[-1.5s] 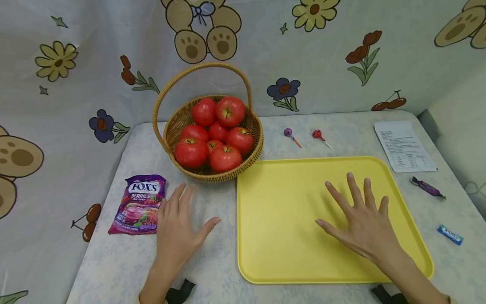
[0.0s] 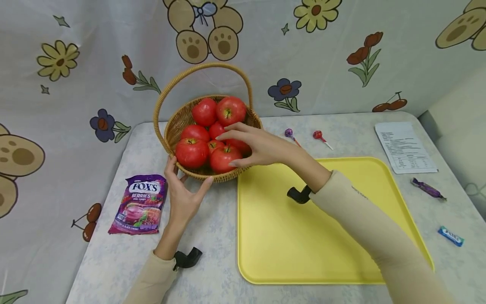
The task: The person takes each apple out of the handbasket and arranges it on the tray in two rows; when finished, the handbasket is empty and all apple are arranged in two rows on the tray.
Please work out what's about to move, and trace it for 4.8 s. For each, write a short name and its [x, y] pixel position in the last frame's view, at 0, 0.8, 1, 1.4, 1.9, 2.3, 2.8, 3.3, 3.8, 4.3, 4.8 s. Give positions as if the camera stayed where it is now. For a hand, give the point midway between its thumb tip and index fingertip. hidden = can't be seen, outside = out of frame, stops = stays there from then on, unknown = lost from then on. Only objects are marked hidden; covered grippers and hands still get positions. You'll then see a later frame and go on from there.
red apple: [226, 160] [225, 160] [226, 159] [224, 158] [233, 152] [253, 166] [276, 182] [276, 187] stops
right hand: [227, 153] [223, 161] [222, 161] [220, 159] [231, 156] [254, 172] [275, 188] [275, 191] [272, 195] stops

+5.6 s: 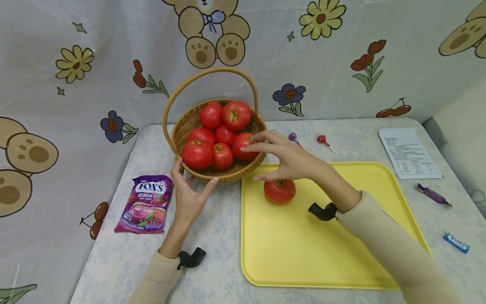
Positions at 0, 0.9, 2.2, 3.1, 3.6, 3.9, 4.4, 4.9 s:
red apple: [197, 155] [197, 155] [198, 154] [212, 150] [247, 142] [278, 145] [310, 171] [313, 183]
right hand: [253, 166] [215, 153] [196, 156] [211, 150] [251, 148] [285, 153] [317, 180] [319, 191]

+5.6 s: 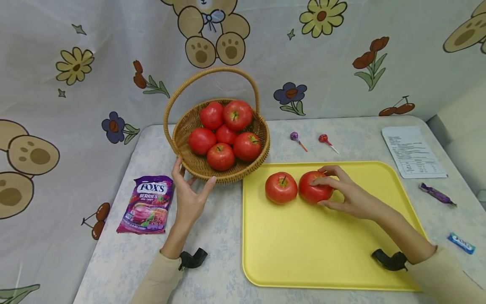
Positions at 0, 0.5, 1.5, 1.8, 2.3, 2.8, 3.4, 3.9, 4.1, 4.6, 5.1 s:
red apple: [238, 115] [238, 115] [238, 115] [238, 115] [238, 115] [234, 116] [235, 118] [238, 120] [243, 121] [270, 124] [307, 138]
right hand: [321, 197] [320, 195] [275, 138] [250, 126] [234, 119] [233, 120] [233, 123] [237, 125] [242, 126] [271, 131] [311, 144]

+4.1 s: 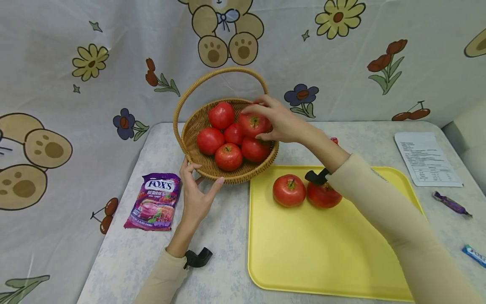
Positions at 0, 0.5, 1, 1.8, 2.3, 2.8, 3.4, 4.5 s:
red apple: [254, 122] [282, 125] [319, 140] [362, 179] [362, 194] [362, 195] [360, 195] [351, 201]
right hand: [252, 127] [282, 132] [323, 146] [367, 183] [365, 197] [365, 199] [364, 198] [337, 161]

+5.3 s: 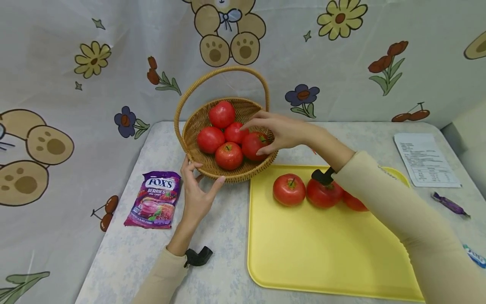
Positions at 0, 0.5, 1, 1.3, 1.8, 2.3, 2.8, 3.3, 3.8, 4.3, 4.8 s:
red apple: [256, 146] [253, 147] [254, 147] [252, 145] [251, 138] [270, 132] [309, 138] [347, 155] [385, 171] [399, 194] [398, 197]
right hand: [252, 143] [250, 151] [253, 152] [252, 147] [250, 140] [269, 134] [312, 142] [349, 160] [385, 176] [395, 196] [392, 201]

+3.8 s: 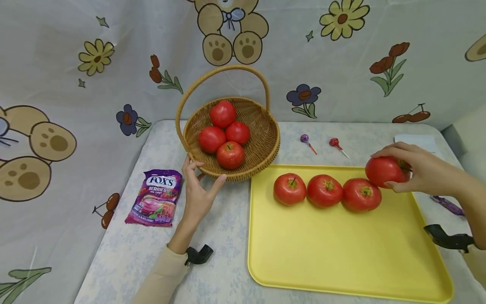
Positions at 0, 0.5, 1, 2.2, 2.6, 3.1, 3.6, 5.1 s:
red apple: [387, 171] [400, 194] stops
right hand: [386, 176] [396, 196] [392, 201] [388, 183] [338, 157] [278, 148] [253, 148] [230, 161]

